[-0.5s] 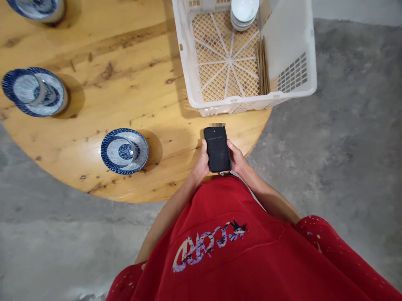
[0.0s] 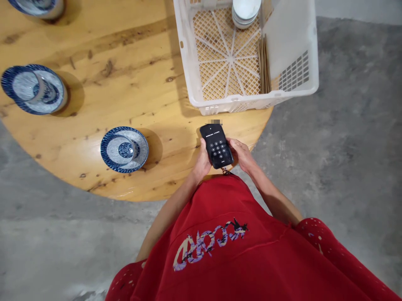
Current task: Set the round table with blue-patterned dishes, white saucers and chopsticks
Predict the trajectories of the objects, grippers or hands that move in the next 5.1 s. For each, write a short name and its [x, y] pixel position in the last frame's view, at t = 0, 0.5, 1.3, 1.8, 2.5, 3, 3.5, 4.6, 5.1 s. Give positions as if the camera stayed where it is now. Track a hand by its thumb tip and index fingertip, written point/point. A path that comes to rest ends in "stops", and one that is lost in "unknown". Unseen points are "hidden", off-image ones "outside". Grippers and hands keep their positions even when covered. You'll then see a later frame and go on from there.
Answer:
black smartphone with wrist strap: [217, 145] [219, 145] [217, 144] [217, 144] [217, 145] [220, 142] [222, 135] [233, 131] [229, 130]
left hand: [202, 138]/[220, 138] [205, 137]/[219, 139] [204, 137]/[219, 139] [203, 137]/[219, 138] [202, 136]/[219, 138] [206, 136]/[221, 135] [208, 134]/[224, 134] [199, 154]/[208, 158] [202, 155]/[210, 159]
right hand: [232, 141]/[224, 139] [214, 144]/[227, 127] [218, 149]/[230, 131] [219, 145]/[231, 128] [224, 147]/[233, 133] [218, 153]/[232, 135] [227, 150]/[235, 128] [232, 151]/[237, 134] [236, 144]/[239, 123]

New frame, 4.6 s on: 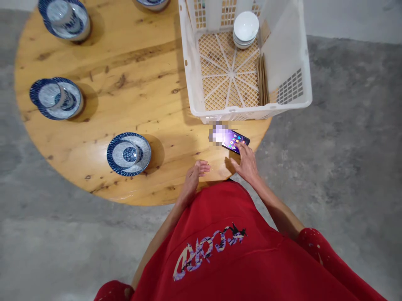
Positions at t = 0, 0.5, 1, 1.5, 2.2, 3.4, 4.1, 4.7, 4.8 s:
black smartphone with wrist strap: [231, 140] [228, 138] [228, 139] [226, 136] [230, 136] [221, 154] [221, 154] [225, 139] [223, 138]
left hand: [198, 160]/[207, 164] [201, 162]/[209, 165] [201, 161]/[209, 164] [203, 160]/[210, 164] [202, 164]/[209, 167] [170, 207]/[175, 213] [163, 219]/[175, 211] [177, 200]/[183, 194] [179, 198]/[184, 193]
right hand: [231, 158]/[236, 142] [235, 152]/[238, 133] [237, 151]/[236, 131] [236, 149]/[234, 129] [232, 148]/[232, 132] [185, 202]/[182, 196] [169, 214]/[171, 216] [225, 147]/[233, 128] [225, 147]/[230, 127]

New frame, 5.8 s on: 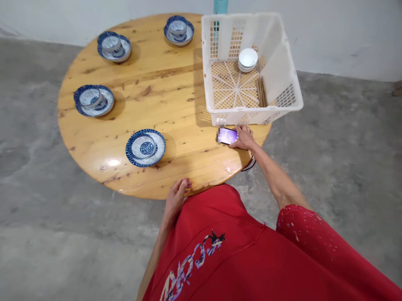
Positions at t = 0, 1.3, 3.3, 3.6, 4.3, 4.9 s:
left hand: [187, 180]/[190, 181] [184, 178]/[187, 179] [85, 216]/[98, 215] [85, 197]/[97, 195] [130, 215]/[141, 207] [220, 198]/[218, 195]
right hand: [230, 147]/[233, 130] [230, 147]/[234, 128] [106, 199]/[107, 199] [119, 185]/[119, 182] [167, 216]/[164, 214] [255, 187]/[249, 182]

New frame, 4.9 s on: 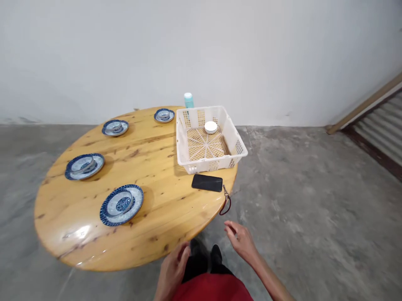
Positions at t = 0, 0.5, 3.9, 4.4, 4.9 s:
stack of white saucers: [211, 127] [211, 127] [145, 155] [146, 152] [140, 150]
left hand: [192, 249]/[192, 247] [166, 193]/[169, 191] [140, 159]/[143, 158] unknown
right hand: [228, 229]/[223, 226] [229, 178]/[227, 176] [150, 156]/[149, 154] [151, 154]/[151, 152] unknown

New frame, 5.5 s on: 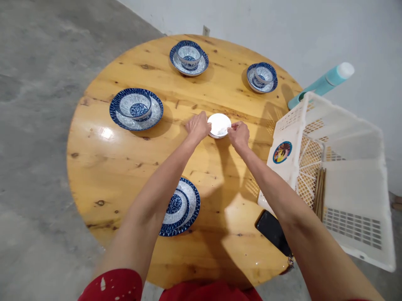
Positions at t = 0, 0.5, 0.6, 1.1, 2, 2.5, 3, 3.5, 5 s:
white saucer with green motif: [219, 124] [224, 116] [224, 122] [230, 214] [216, 231] [210, 231] [211, 229] [212, 232] [208, 233]
left hand: [209, 125]/[208, 121] [208, 117]/[209, 116] [208, 122]/[209, 122] [217, 212]/[217, 210] [207, 240]/[208, 244] [204, 241]/[203, 249] [184, 267]/[186, 269] [177, 276]/[181, 276] outside
right hand: [230, 130]/[230, 127] [234, 124]/[234, 124] [234, 130]/[235, 131] [240, 219]/[237, 217] [226, 242]/[222, 236] [221, 239]/[218, 233] [219, 238]/[218, 232] [222, 244]/[221, 239] [15, 244]/[16, 242]

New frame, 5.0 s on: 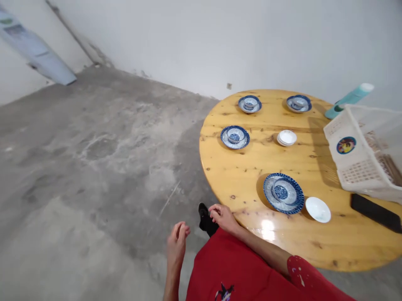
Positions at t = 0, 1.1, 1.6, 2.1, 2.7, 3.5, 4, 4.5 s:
small white saucer: hidden hidden hidden [288, 135] [288, 135] [288, 136] [278, 137] [262, 142]
left hand: [185, 224]/[186, 224] [168, 151]/[171, 156] [197, 135]/[197, 140] [224, 120]/[224, 125] [246, 117]/[246, 121] [245, 109]/[242, 113] [243, 104]/[242, 108] [242, 105]/[242, 107]
right hand: [212, 212]/[208, 213] [185, 169]/[183, 167] [244, 156]/[243, 156] [289, 146]/[284, 149] [289, 144]/[292, 147] [291, 144]/[289, 145] [278, 148]/[280, 147] [263, 151]/[263, 153]

